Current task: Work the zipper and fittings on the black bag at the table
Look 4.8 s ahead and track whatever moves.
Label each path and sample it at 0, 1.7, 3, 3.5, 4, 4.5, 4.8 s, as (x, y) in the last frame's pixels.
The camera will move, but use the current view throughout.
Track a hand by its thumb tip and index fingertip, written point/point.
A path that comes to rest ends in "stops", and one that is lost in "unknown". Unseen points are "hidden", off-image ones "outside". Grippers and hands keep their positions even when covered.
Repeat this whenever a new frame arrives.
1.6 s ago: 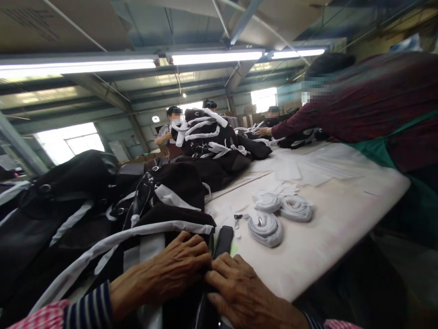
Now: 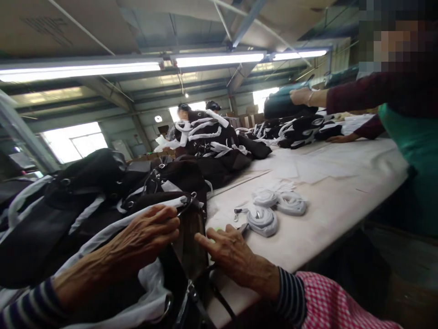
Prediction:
black zippered bag with white-wrapped handles: (151, 260) (160, 289) (173, 272) (165, 279) (167, 265) (171, 252) (171, 248)
right hand: (214, 249)/(198, 241) (234, 262)/(232, 270) (216, 240)/(213, 240) (216, 266)/(216, 271) (215, 273)/(214, 273) (219, 216)/(217, 218) (215, 208)/(213, 206)

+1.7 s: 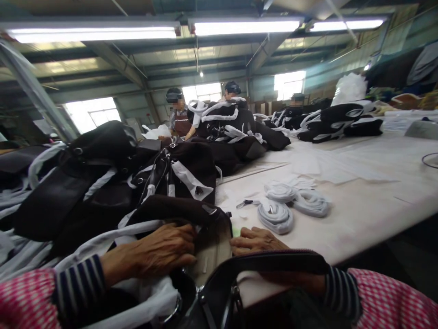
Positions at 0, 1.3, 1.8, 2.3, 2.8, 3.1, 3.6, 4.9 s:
black zippered bag with white-wrapped handles: (164, 270) (178, 253) (170, 260) (173, 246) (177, 234) (177, 230) (179, 234) (175, 230)
right hand: (242, 255)/(239, 263) (223, 228)/(220, 228) (223, 256)/(222, 262) (221, 263)/(220, 263) (228, 205)/(226, 207) (224, 195)/(222, 194) (248, 211)/(247, 214) (227, 211)/(222, 211)

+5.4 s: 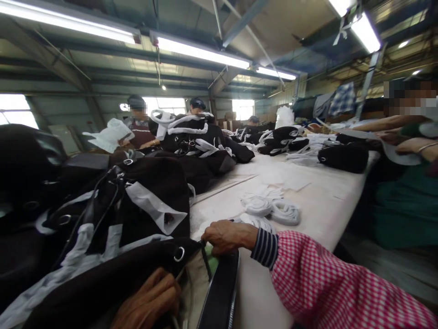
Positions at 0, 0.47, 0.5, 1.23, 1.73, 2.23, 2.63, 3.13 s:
black zippered bag with white-wrapped handles: (140, 288) (144, 279) (140, 286) outside outside (128, 319) outside outside
small light green tag: (212, 263) (212, 263) (212, 263) (193, 286) (196, 280) (199, 275) (197, 274) (195, 274)
right hand: (214, 250)/(209, 248) (210, 245)/(211, 246) (211, 242)/(213, 244) (196, 303)/(208, 299) (179, 302)/(182, 306) (243, 270)/(243, 271) (219, 269)/(220, 274) (205, 261)/(207, 270)

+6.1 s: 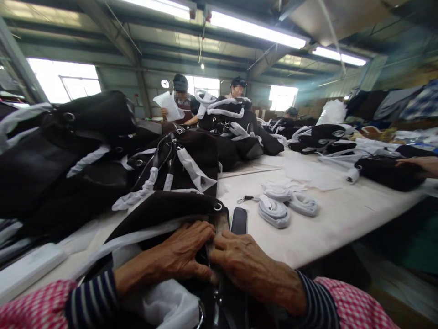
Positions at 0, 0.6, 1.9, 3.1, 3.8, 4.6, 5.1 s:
black zippered bag with white-wrapped handles: (168, 260) (174, 244) (180, 239) (180, 234) stops
coiled white-wrapped strap with metal clasp: (273, 211) (273, 211) (273, 211) (278, 222) (275, 224) (277, 221) (276, 219)
right hand: (214, 267)/(216, 270) (219, 261)/(229, 256) (244, 199)/(245, 210) (251, 207)/(251, 206) (259, 221)/(259, 225) (271, 219)/(272, 224) (265, 213)/(264, 217)

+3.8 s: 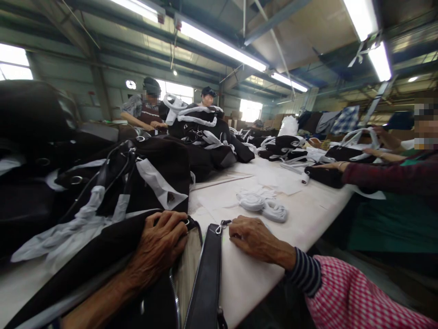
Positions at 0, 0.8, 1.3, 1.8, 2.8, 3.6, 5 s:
black zippered bag with white-wrapped handles: (133, 276) (133, 277) (134, 275) (133, 277) (135, 297) (130, 296) (132, 293)
coiled white-wrapped strap with metal clasp: (251, 239) (253, 235) (251, 233) (253, 234) (247, 255) (245, 265) (244, 263)
left hand: (183, 231)/(186, 234) (184, 231)/(186, 234) (182, 231)/(185, 235) (182, 230)/(185, 233) (191, 241)/(193, 243) (178, 229)/(176, 235) (181, 228)/(175, 235)
right hand: (235, 237)/(235, 241) (247, 232)/(247, 238) (241, 227)/(240, 231) (242, 227)/(241, 230) (225, 247)/(225, 252) (218, 248)/(221, 254) (210, 248)/(215, 250)

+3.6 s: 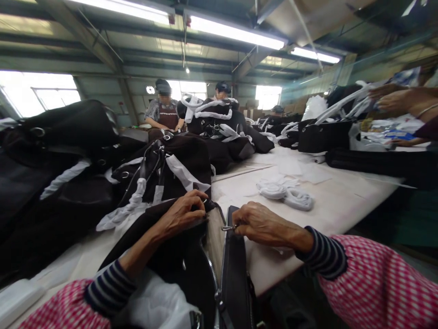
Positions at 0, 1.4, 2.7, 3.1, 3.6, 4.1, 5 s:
coiled white-wrapped strap with metal clasp: (268, 244) (267, 242) (265, 242) (264, 242) (263, 244) (260, 245) (259, 242)
right hand: (242, 229)/(245, 234) (234, 229)/(239, 230) (234, 230)/(238, 231) (233, 226)/(236, 229) (233, 227)/(235, 229) (227, 226)/(228, 230) (228, 225)/(231, 228)

